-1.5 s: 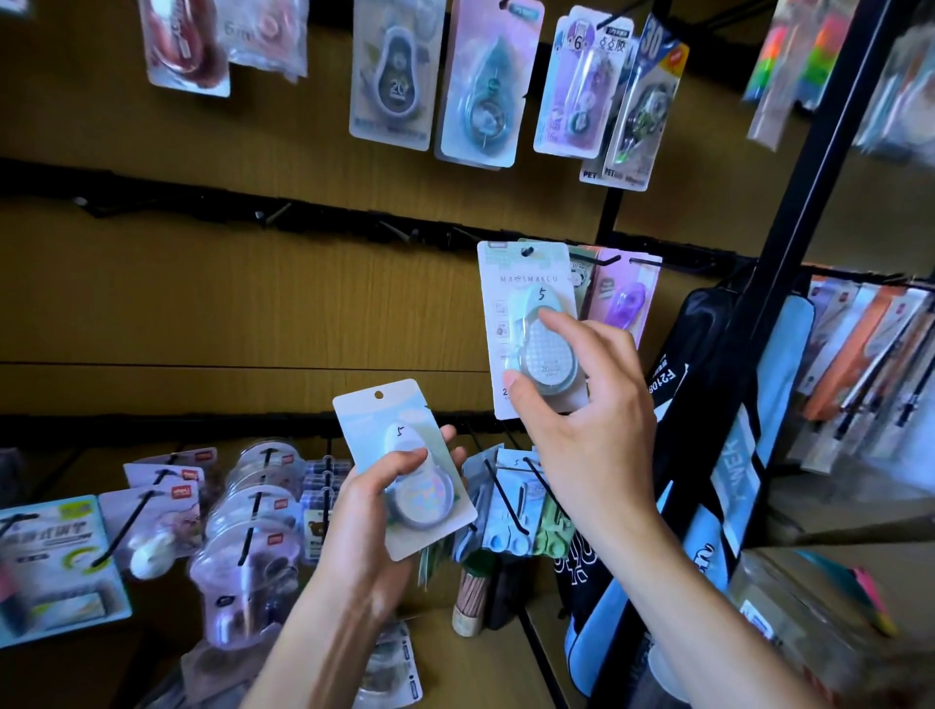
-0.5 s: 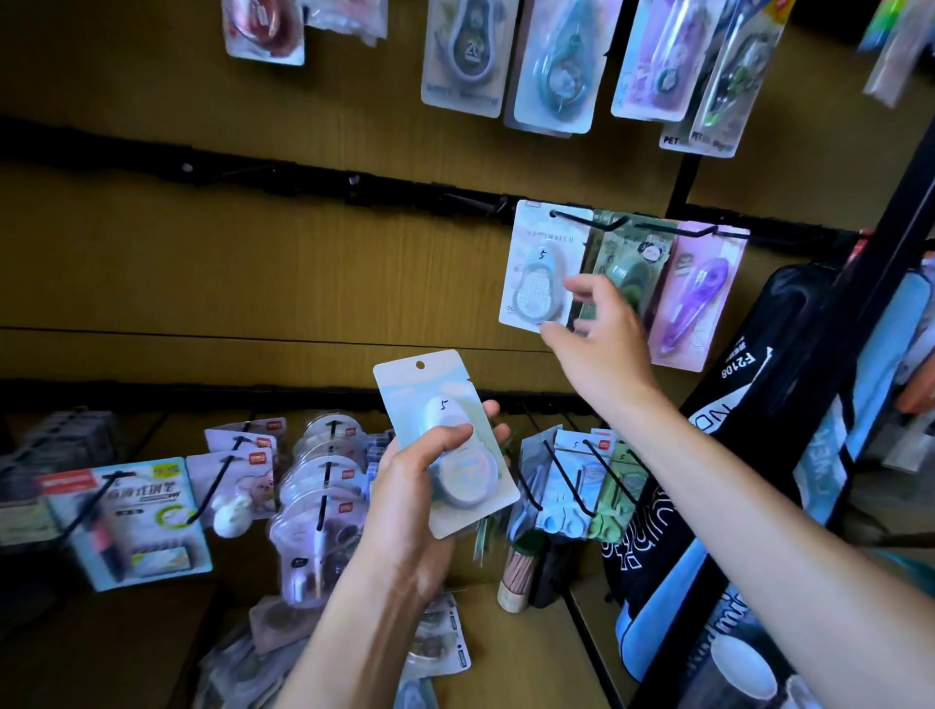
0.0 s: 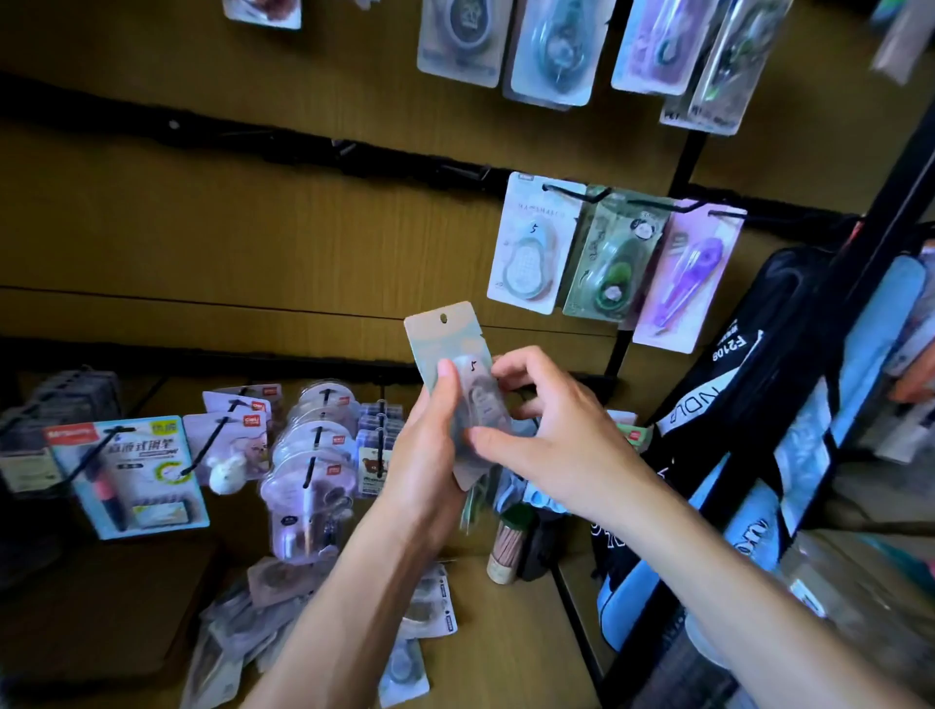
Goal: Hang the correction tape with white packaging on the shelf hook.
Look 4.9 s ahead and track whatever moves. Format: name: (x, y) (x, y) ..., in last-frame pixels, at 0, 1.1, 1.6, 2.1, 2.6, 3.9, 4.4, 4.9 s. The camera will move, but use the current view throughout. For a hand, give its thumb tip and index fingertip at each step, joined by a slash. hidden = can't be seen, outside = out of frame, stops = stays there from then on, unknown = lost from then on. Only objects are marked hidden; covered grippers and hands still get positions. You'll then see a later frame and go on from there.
pale blue-white correction tape pack marked 5: (463, 389) (596, 277) (564, 268) (536, 246) stops
pale green Moon correction tape pack: hidden hidden hidden hidden (341, 687) (341, 687) (329, 708) outside
left hand: (451, 363)/(481, 361) (430, 361)/(493, 364) (403, 352)/(469, 354) (360, 353)/(418, 350) (367, 402)/(409, 405) (352, 633)/(332, 595) outside/(345, 663) outside
right hand: (470, 435)/(489, 380) (562, 308)/(621, 245) (529, 296)/(581, 243) (500, 278)/(552, 235) (487, 485)/(498, 455) outside (408, 697)/(412, 652) (385, 703)/(401, 669)

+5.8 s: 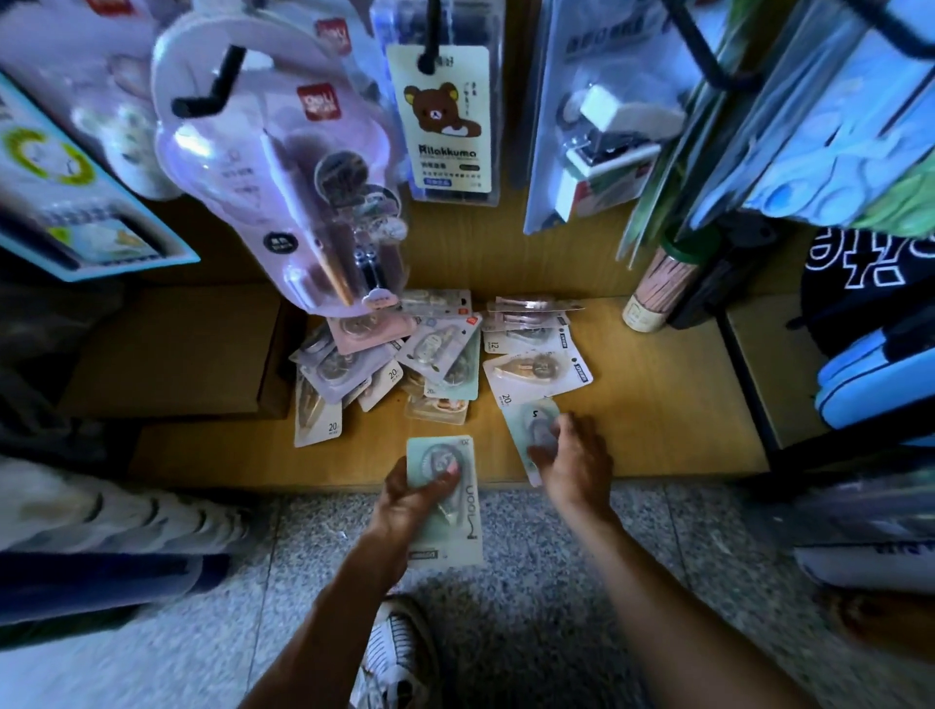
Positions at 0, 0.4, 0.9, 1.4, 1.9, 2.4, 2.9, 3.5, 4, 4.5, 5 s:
pale blue-white correction tape pack marked 5: (535, 436) (566, 448) (780, 442) hidden hidden hidden hidden hidden hidden hidden hidden
pale green Moon correction tape pack: (443, 500) (459, 487) (563, 427) hidden hidden hidden hidden hidden hidden hidden hidden
left hand: (460, 472)/(450, 466) (448, 468)/(428, 449) (581, 477)/(551, 431) unknown
right hand: (529, 447)/(556, 430) (538, 468)/(561, 466) (756, 500)/(743, 461) unknown

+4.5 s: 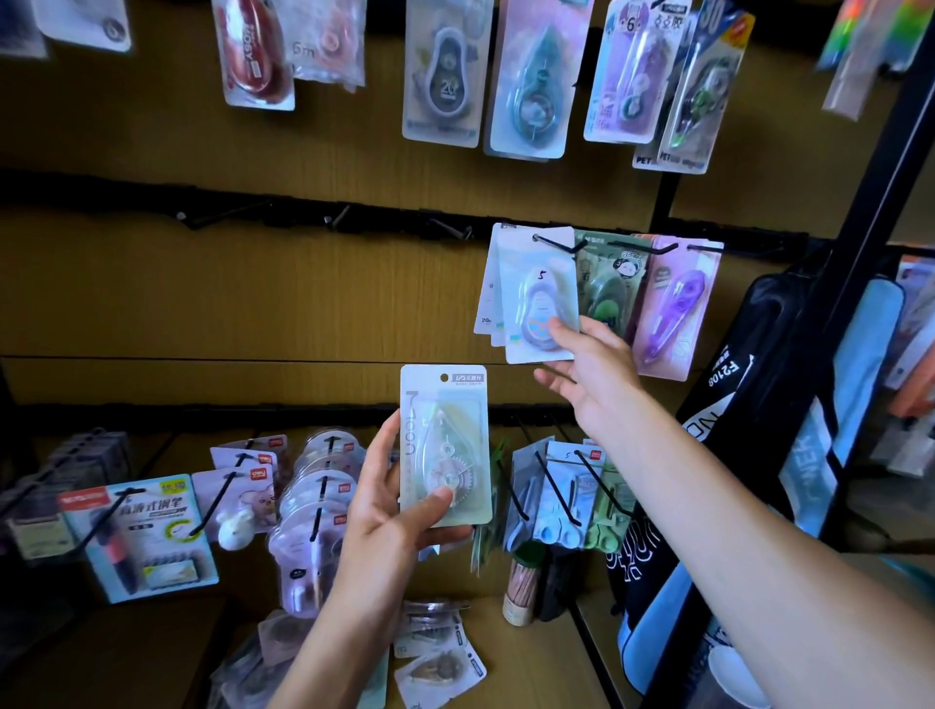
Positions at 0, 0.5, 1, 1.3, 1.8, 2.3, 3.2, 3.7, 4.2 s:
pale blue-white correction tape pack marked 5: (495, 289) (495, 289) (495, 289) (495, 289) hidden hidden hidden (472, 294) hidden
pale blue-white correction tape pack marked 5: (539, 295) (555, 295) (541, 296) (536, 295) (535, 293) (535, 293) (535, 289) (507, 268) (489, 254)
pale green Moon correction tape pack: (446, 444) (438, 444) (435, 445) (436, 448) (478, 453) (539, 473) (610, 456) (623, 447) (620, 448)
left hand: (452, 493)/(415, 412) (445, 495)/(410, 417) (441, 503)/(411, 423) (440, 503)/(412, 424) (480, 505)/(463, 440) (501, 504)/(528, 486) (574, 325)/(505, 282) (509, 314)/(477, 263) (491, 283)/(447, 228)
right hand: (544, 325)/(551, 319) (580, 325)/(582, 317) (558, 347)/(562, 332) (547, 350)/(557, 336) (501, 459)/(493, 458) (562, 504)/(550, 484) (611, 487)/(610, 461) (623, 476)/(624, 454) (621, 477)/(621, 456)

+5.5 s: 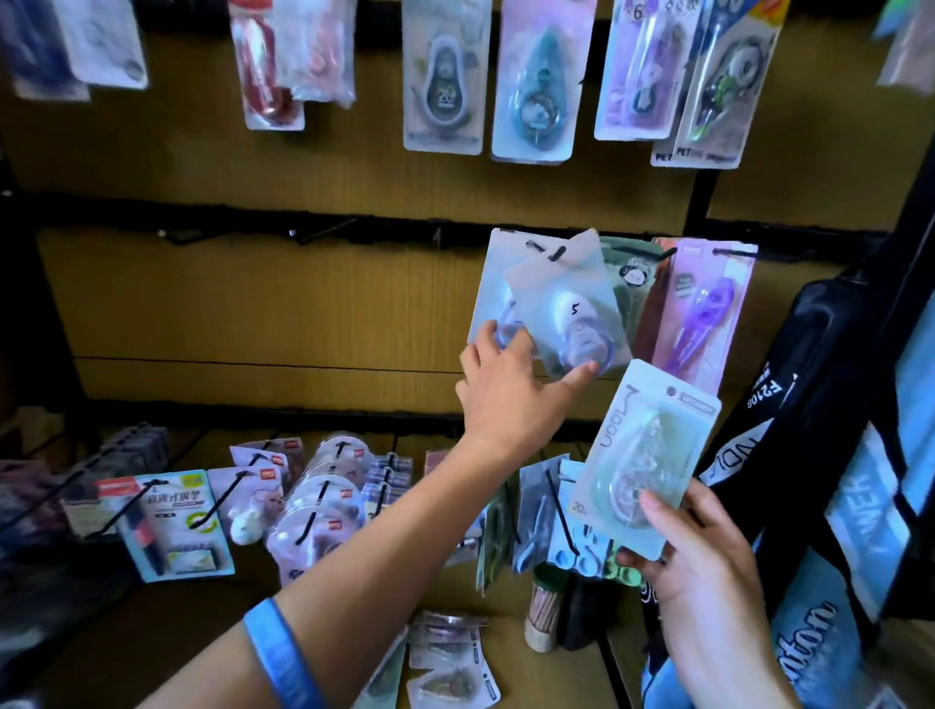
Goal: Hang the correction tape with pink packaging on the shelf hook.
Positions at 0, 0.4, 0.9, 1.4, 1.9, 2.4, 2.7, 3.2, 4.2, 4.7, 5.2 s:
pale blue-white correction tape pack marked 5: (505, 289) (510, 274) (537, 297) hidden hidden hidden hidden hidden hidden hidden hidden
pale blue-white correction tape pack marked 5: (573, 308) (561, 309) (588, 304) (550, 307) (520, 296) stops
pale green Moon correction tape pack: (646, 459) (622, 469) (622, 474) (623, 470) (635, 458) (513, 409) (451, 313) (442, 313) (431, 308) (424, 334) (424, 334)
left hand: (591, 363)/(542, 357) (582, 342)/(520, 299) (596, 351)/(571, 319) (557, 324)/(529, 331) (529, 296)/(492, 312) (512, 435)/(516, 411) (452, 340)/(454, 323) (439, 345)/(441, 329) (427, 313)/(426, 320) (391, 510)/(388, 497) outside/(401, 701)
right hand: (639, 503)/(634, 472) (620, 513)/(618, 481) (623, 511)/(622, 473) (621, 512)/(621, 477) (628, 500)/(629, 472) (530, 516)/(542, 459) (535, 508)/(537, 490) (496, 535)/(496, 528) (488, 543)/(492, 532) (506, 582)/(503, 576) outside

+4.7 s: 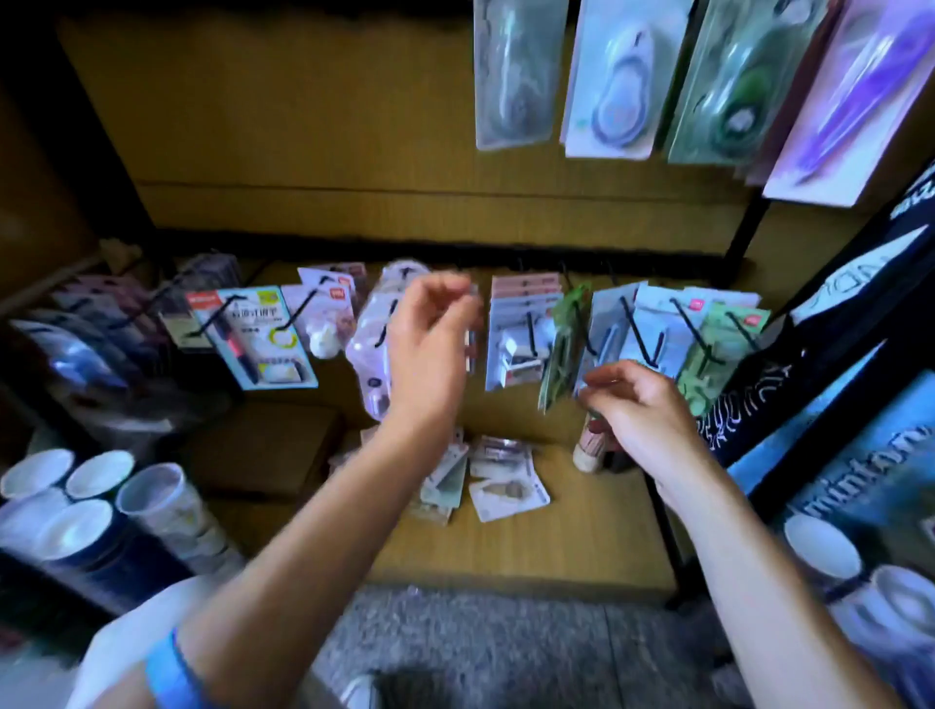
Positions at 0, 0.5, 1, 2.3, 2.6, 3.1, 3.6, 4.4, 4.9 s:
pink correction tape pack, 12 m: hidden hidden hidden (542, 471) (495, 456) (502, 422) (591, 396) (554, 369) (530, 381)
pink correction tape pack, 20 m: hidden hidden hidden (521, 472) (461, 401) (456, 357) (459, 347) (467, 346) (437, 337)
left hand: (468, 315)/(466, 298) (471, 511)/(468, 496) (496, 457)/(498, 432) (532, 498)/(516, 475) (506, 422)/(498, 392) (464, 363)/(456, 360) (467, 378)/(449, 344) (468, 364)/(465, 349) (431, 353)/(432, 333)
right hand: (580, 392)/(577, 387) (544, 587)/(539, 591) (530, 593)/(525, 586) (520, 450)/(528, 440) (516, 420)/(491, 428) (510, 387)/(505, 372) (620, 360)/(621, 353) (582, 380)/(582, 378) (590, 390)/(601, 359)

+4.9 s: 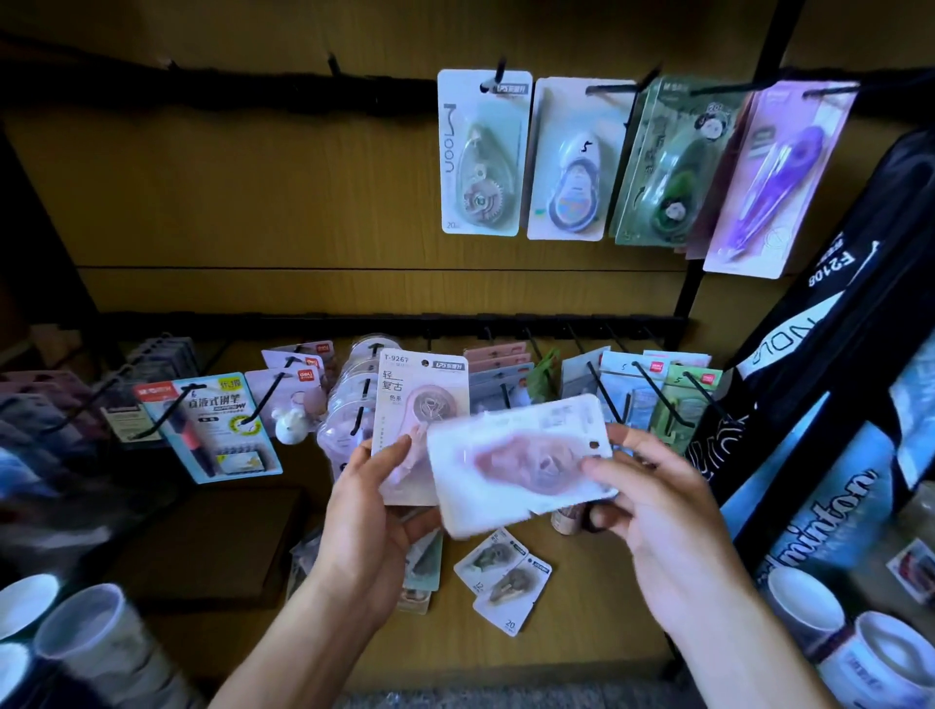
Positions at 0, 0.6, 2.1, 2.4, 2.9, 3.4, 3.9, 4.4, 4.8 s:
pink correction tape pack, 12 m: (522, 465) (547, 433) (312, 157) (336, 146) (326, 128) hidden hidden hidden hidden
pink correction tape pack, 20 m: (419, 420) (466, 396) (258, 343) (271, 343) (274, 331) (359, 181) (356, 168) (368, 155) (368, 155)
left hand: (415, 438)/(414, 416) (495, 464)/(491, 435) (256, 367)/(274, 349) (268, 366)/(285, 348) (272, 362)/(285, 339) (257, 361)/(297, 340) (263, 368)/(305, 350) (408, 478)/(422, 476) (466, 599)/(466, 592)
right hand: (579, 466)/(586, 434) (588, 364)/(592, 347) (329, 170)/(344, 181) (343, 157)/(358, 173) (333, 306)/(334, 309) (396, 222)/(382, 217) (385, 194)/(375, 195) (498, 422)/(490, 412) (533, 620)/(531, 613)

